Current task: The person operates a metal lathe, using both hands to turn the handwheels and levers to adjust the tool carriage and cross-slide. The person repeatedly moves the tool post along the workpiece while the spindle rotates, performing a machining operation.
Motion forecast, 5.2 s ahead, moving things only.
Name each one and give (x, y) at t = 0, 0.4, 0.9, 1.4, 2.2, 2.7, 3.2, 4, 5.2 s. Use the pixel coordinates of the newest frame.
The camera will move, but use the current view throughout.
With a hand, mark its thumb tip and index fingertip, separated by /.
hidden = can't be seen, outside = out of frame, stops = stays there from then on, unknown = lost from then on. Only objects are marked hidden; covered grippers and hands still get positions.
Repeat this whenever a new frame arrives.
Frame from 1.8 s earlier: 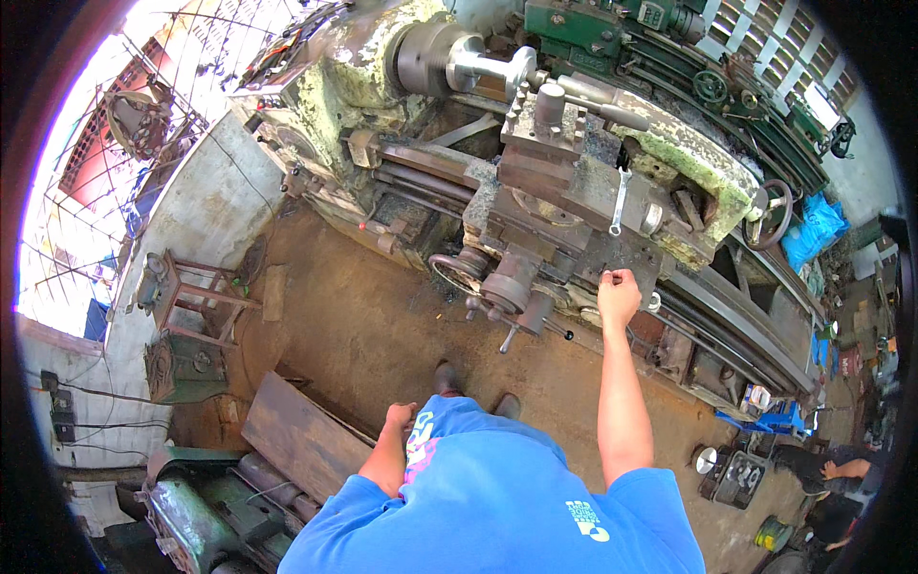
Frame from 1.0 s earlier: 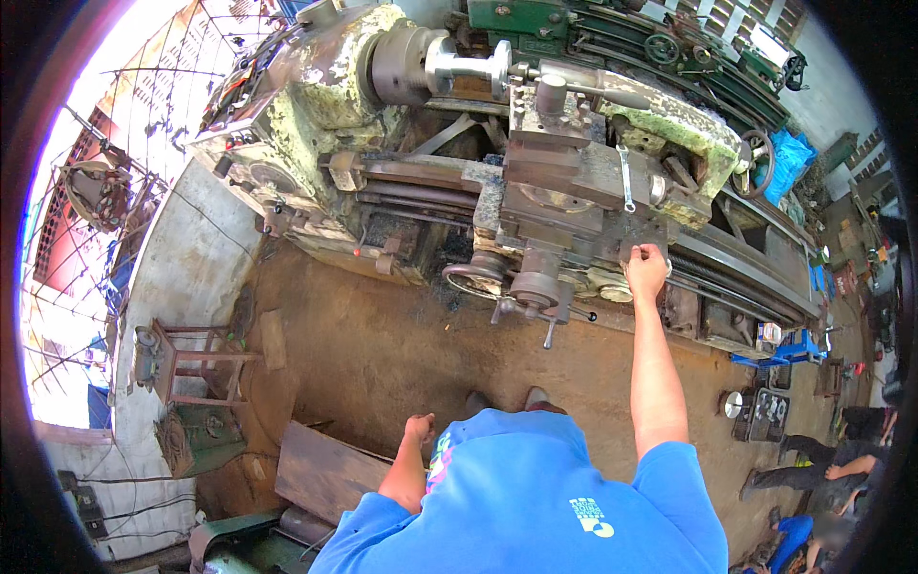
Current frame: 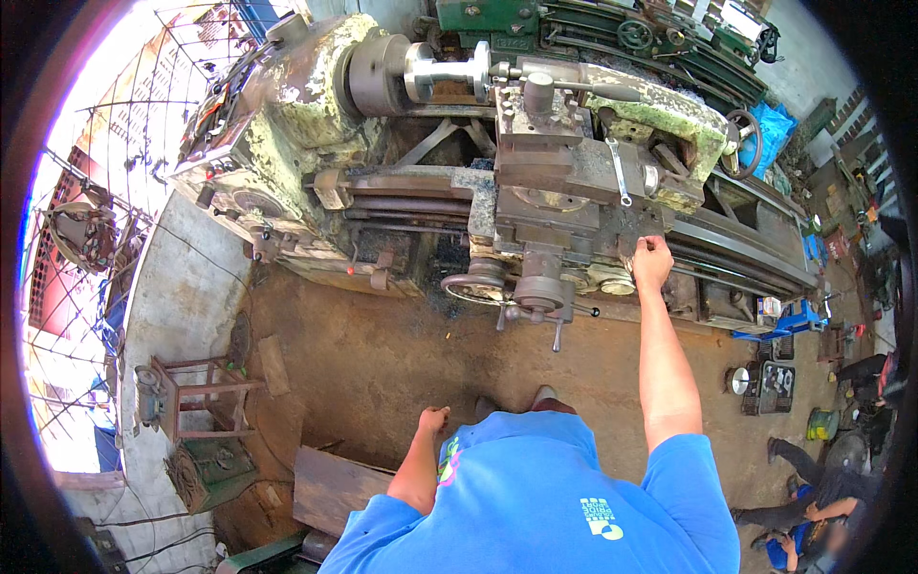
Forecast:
left hand: (449, 408)/(447, 414) (443, 429)/(442, 436) (447, 419)/(446, 425) (447, 419)/(446, 422) (447, 418)/(446, 423) (448, 417)/(446, 423) (447, 418)/(445, 423) (447, 417)/(446, 423) (451, 388)/(449, 395)

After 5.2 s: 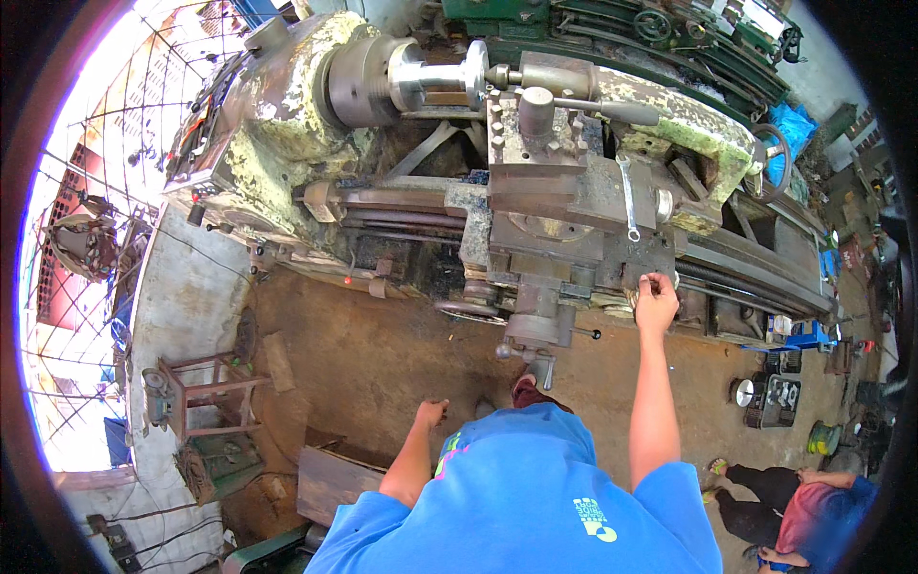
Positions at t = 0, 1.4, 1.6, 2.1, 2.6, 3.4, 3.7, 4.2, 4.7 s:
orange-tipped control lever: (653, 288) (640, 322) (640, 322) (640, 322) (640, 322) (640, 322) (641, 322) (649, 285) (651, 287)
left hand: (448, 401)/(446, 407) (453, 316)/(442, 322) (461, 302)/(443, 312) (462, 300)/(446, 306) (461, 300)/(448, 308) (464, 302)/(445, 314) stops
right hand: (645, 277)/(649, 277) (602, 326)/(593, 330) (605, 327)/(594, 330) (606, 333)/(594, 338) (605, 332)/(589, 336) (614, 333)/(603, 338) (658, 326)/(656, 328) (640, 287)/(646, 289) (641, 288)/(646, 290)

